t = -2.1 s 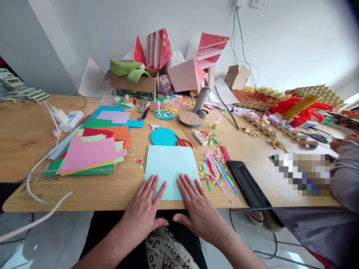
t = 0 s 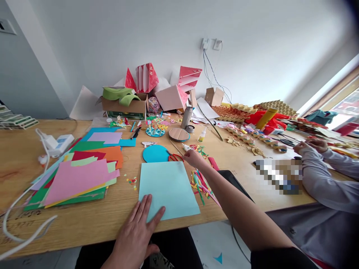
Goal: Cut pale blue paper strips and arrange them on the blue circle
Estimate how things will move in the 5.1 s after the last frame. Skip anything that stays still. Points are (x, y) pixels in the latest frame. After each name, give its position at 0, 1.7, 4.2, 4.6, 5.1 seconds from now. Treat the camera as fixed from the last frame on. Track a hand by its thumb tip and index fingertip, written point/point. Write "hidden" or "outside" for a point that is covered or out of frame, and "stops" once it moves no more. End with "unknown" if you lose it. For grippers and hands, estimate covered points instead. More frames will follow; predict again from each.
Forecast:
pale blue paper sheet: (166, 188) (167, 184) (130, 211) (127, 209) (134, 204)
right hand: (181, 157)/(184, 160) (180, 171)/(190, 171) (127, 200)/(141, 166) (140, 188)/(146, 162) (163, 175)/(166, 187)

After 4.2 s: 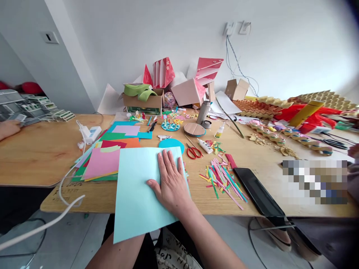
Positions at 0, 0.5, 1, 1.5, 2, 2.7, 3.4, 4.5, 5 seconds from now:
pale blue paper sheet: (149, 191) (147, 188) (152, 186) (163, 167) (159, 156) (158, 151) (150, 146) (140, 146) (144, 136)
red-handled scissors: (191, 149) (191, 149) (191, 149) (191, 149) (191, 149) (191, 149) (191, 149) (191, 150) (193, 141)
right hand: (147, 181)/(159, 154) (158, 172)/(164, 151) (179, 163)/(181, 175) (190, 159)/(188, 161) (184, 160)/(181, 160) (176, 168)/(173, 167) (168, 175)/(167, 176) (191, 147)/(192, 147) (193, 143)/(192, 145)

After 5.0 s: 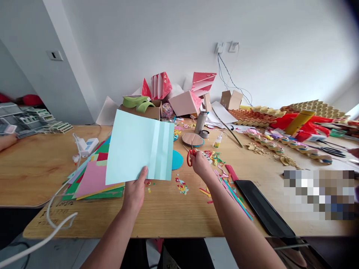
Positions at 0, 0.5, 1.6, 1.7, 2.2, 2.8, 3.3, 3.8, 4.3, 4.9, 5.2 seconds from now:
pale blue paper sheet: (141, 150) (145, 140) (155, 141) (151, 140) (131, 141) (135, 141) stops
red-handled scissors: (191, 153) (186, 162) (194, 147) (195, 148) (171, 167) (167, 168) stops
right hand: (191, 155)/(190, 157) (177, 163)/(181, 167) (187, 148)/(188, 151) (190, 146)/(187, 151) (164, 166)/(168, 176) (161, 168)/(163, 180) stops

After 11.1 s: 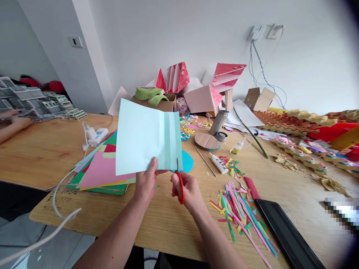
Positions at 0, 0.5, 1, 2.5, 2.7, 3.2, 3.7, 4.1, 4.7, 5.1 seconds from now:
left hand: (159, 156)/(154, 149) (158, 157)/(154, 150) (160, 161)/(153, 153) (166, 163)/(164, 169) (166, 164)/(164, 169) (166, 164)/(164, 167) (165, 163)/(163, 165) (165, 163)/(163, 163) stops

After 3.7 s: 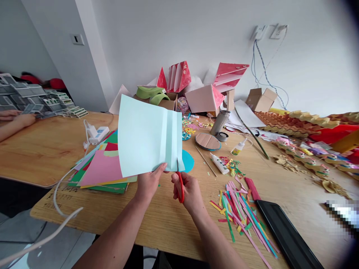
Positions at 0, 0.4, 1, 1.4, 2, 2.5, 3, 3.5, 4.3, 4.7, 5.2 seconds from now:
pale blue paper sheet: (150, 137) (151, 138) (151, 138) (151, 138) (152, 138) (153, 138) (154, 138) (154, 138) (154, 138) (155, 140) (157, 140)
left hand: (166, 163)/(164, 164) (166, 162)/(164, 163) (166, 163)/(164, 164) (166, 162)/(164, 161) (168, 163)/(165, 163) (169, 164)/(167, 167) (169, 164)/(168, 170) (170, 164)/(168, 166) (169, 164)/(167, 165) (171, 165)/(167, 163) (172, 167)/(169, 164)

